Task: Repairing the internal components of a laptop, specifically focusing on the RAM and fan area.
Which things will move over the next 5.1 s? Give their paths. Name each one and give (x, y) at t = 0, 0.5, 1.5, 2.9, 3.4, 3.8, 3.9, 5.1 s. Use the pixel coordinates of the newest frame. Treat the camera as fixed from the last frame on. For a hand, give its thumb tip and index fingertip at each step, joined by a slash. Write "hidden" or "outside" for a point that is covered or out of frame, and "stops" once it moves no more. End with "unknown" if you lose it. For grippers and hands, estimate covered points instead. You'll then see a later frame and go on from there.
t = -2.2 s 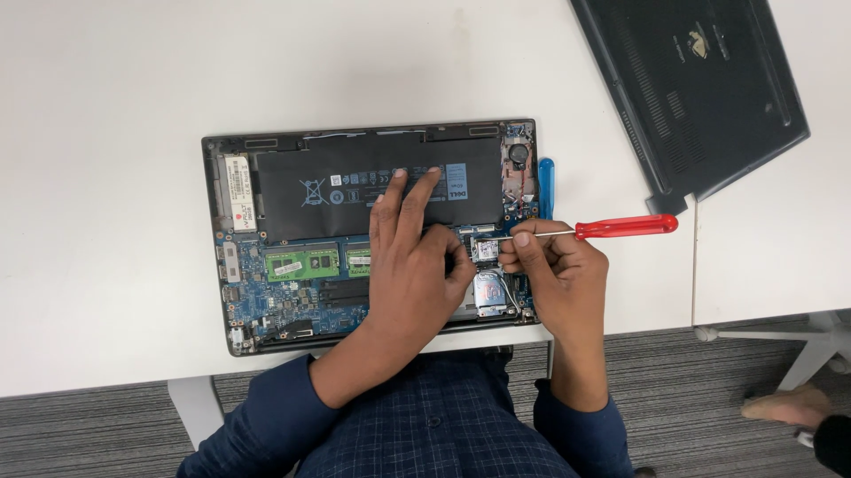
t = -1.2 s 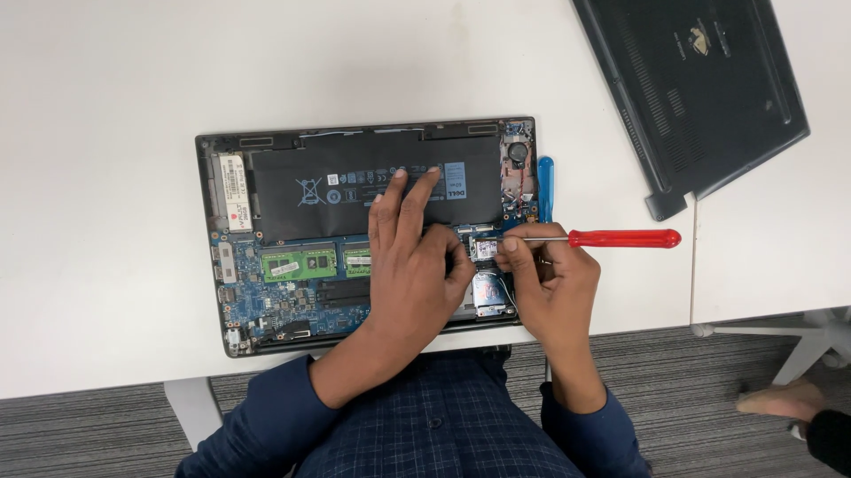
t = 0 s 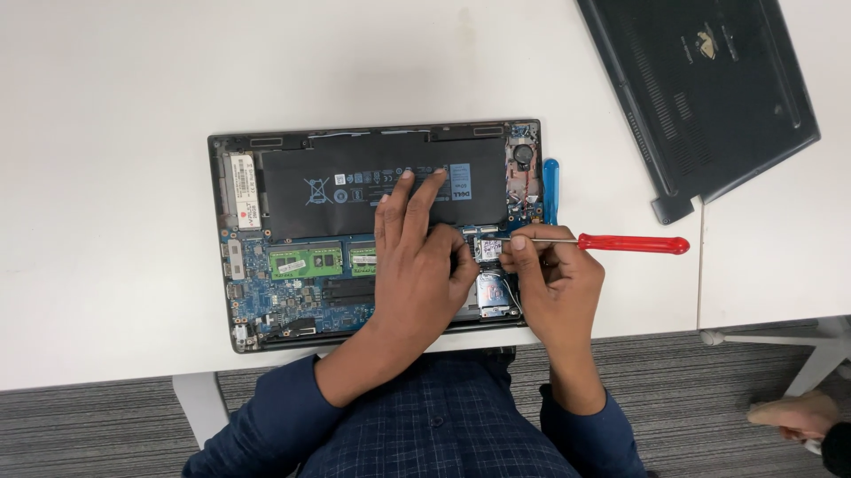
red-handled screwdriver: (594, 242) (592, 244) (591, 238) (535, 353) (538, 345) (545, 347) (543, 346) (595, 298)
left hand: (461, 250)/(451, 255) (463, 251)/(452, 257) (462, 251)/(452, 256) (477, 331)/(461, 276) (485, 335)/(458, 265) (484, 334)/(458, 276) (484, 335)/(460, 277) (520, 284)/(499, 235)
right hand: (515, 238)/(513, 235) (513, 239)/(512, 235) (517, 238)/(510, 237) (491, 294)/(488, 285) (494, 287)/(492, 277) (499, 288)/(495, 282) (496, 289)/(492, 283) (544, 246)/(544, 237)

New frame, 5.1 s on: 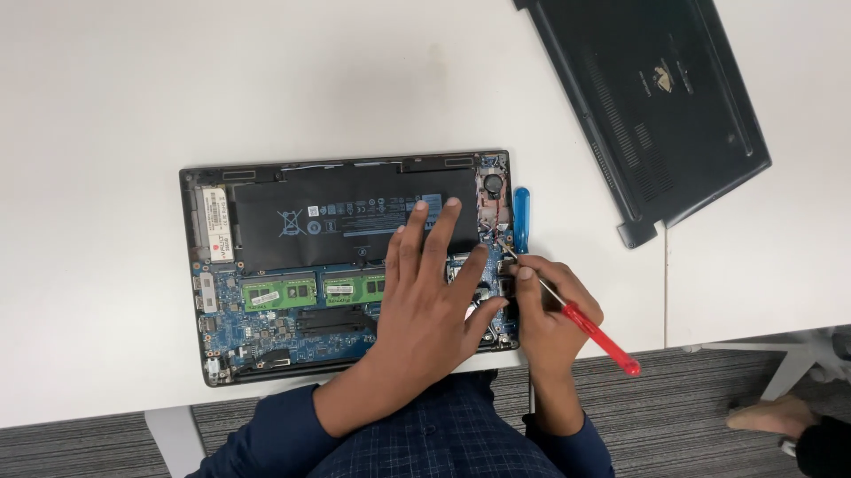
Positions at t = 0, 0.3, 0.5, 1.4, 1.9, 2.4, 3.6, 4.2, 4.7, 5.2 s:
red-handled screwdriver: (576, 316) (606, 251) (599, 238) (598, 232) (594, 220) (580, 197) (586, 212) (599, 207) (598, 212) (608, 214)
left hand: (502, 305)/(479, 256) (506, 302)/(486, 260) (507, 304)/(488, 258) (508, 303)/(489, 255) (509, 301)/(489, 255) (508, 298)/(490, 257) (509, 298)/(483, 248) (524, 316)/(496, 249) stops
right hand: (525, 265)/(525, 256) (537, 238)/(532, 228) (531, 235)/(524, 228) (532, 233)/(525, 229) (530, 228)/(522, 226) (521, 218)/(512, 220) (521, 221)/(511, 220) (536, 213)/(526, 212) (534, 216)/(522, 218) (541, 218)/(529, 217)

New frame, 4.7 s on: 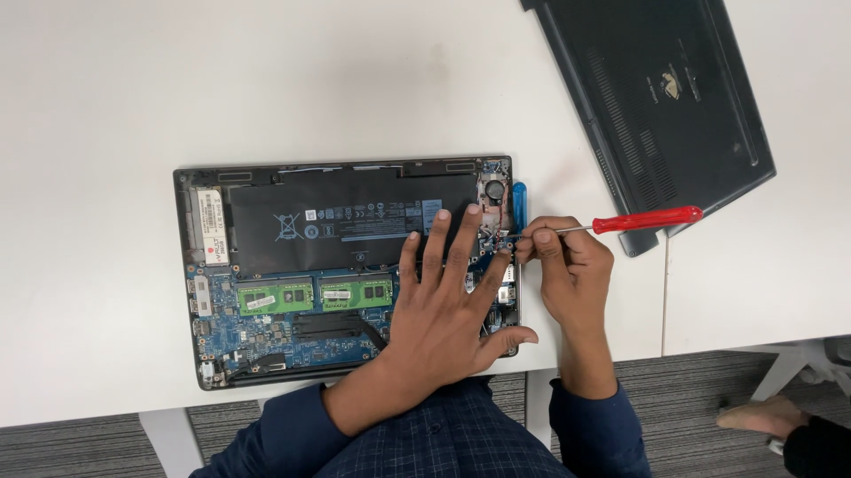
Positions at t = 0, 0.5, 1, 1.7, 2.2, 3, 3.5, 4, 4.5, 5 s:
red-handled screwdriver: (605, 226) (615, 229) (601, 254) (602, 213) (573, 231) (568, 244) (563, 243) (591, 225) (491, 279) (466, 279)
open laptop with exposed internals: (348, 270) (348, 270) (360, 273) (363, 276) (366, 277) (369, 271) (368, 267) (372, 267) (379, 273) (385, 268)
left hand: (535, 337)/(502, 257) (534, 335)/(504, 256) (527, 358)/(490, 257) (478, 353)/(442, 261) (464, 340)/(421, 258) (468, 332)/(422, 250) (471, 323)/(426, 245) (467, 319)/(420, 240) (451, 327)/(405, 224) (453, 324)/(406, 220)
right hand: (540, 228)/(528, 229) (547, 230)/(535, 228) (549, 215)/(547, 195) (542, 205)/(535, 195) (523, 205)/(519, 185) (519, 213)/(521, 187) (513, 212)/(511, 192) (527, 205)/(525, 189) (476, 248)/(462, 216) (480, 252)/(458, 220)

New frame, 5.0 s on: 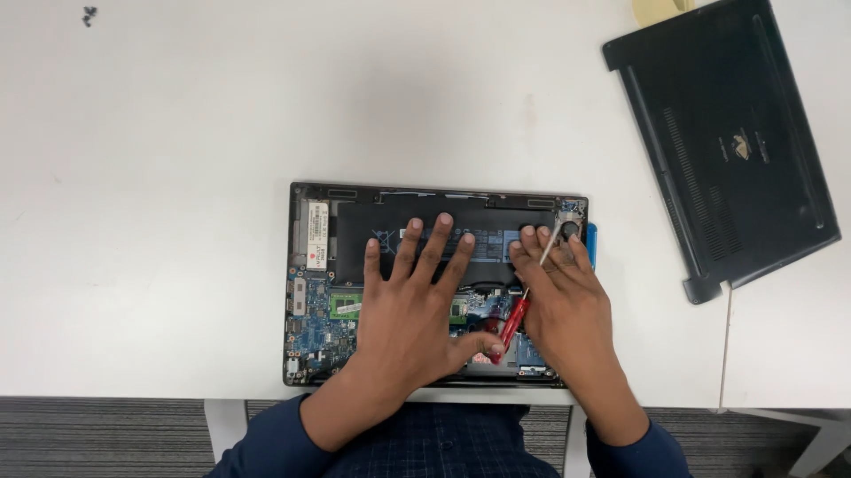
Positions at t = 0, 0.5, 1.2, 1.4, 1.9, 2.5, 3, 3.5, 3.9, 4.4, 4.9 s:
red-handled screwdriver: (523, 303) (674, 282) (606, 237) (610, 238) (596, 244) stops
open laptop with exposed internals: (433, 287) (429, 281) (414, 286) (425, 280) (438, 274) stops
left hand: (504, 345)/(465, 243) (371, 290)/(304, 212) (219, 331)/(242, 248) (223, 319)/(258, 246) (239, 309)/(278, 240) (245, 310)/(280, 243) (242, 316)/(289, 249) (247, 319)/(292, 250) stops
right hand: (531, 280)/(513, 247) (639, 260)/(658, 231) (597, 242)/(615, 265) (600, 249)/(617, 265) (501, 275)/(508, 266) (505, 274)/(514, 264) (498, 280)/(506, 272) stops

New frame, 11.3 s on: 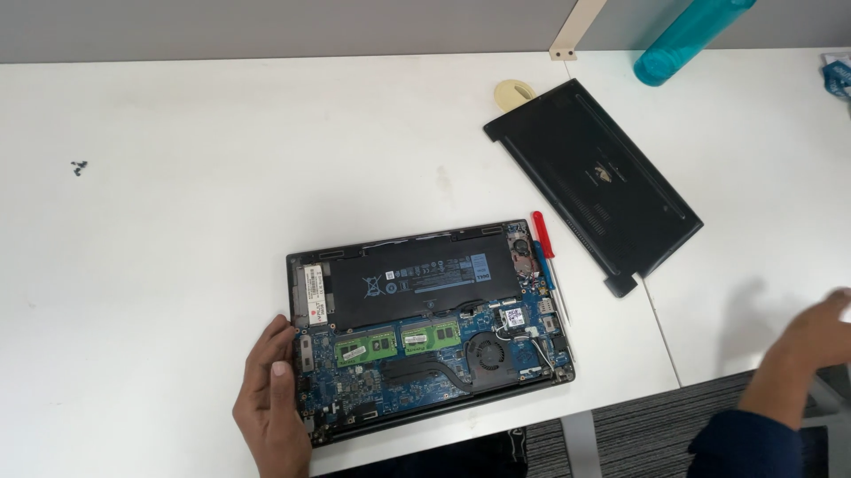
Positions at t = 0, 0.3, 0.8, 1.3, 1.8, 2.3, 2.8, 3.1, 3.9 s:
red-handled screwdriver: (549, 259) (549, 259) (549, 259) (549, 259) (549, 259) (565, 269) (580, 264) (567, 259) (567, 259)
open laptop with exposed internals: (425, 327) (425, 327) (414, 347) (414, 332) stops
blue-handled screwdriver: (549, 283) (549, 283) (549, 283) (549, 283) (549, 283) (562, 287) (570, 280) (556, 271) (556, 271)
left hand: (276, 358)/(286, 332) (294, 352)/(285, 321) (255, 345)/(268, 325) (265, 321)/(271, 300) (253, 330)/(248, 306) (245, 322)/(258, 303) (237, 344)/(227, 312) (224, 358)/(201, 334) (494, 97)/(464, 96)

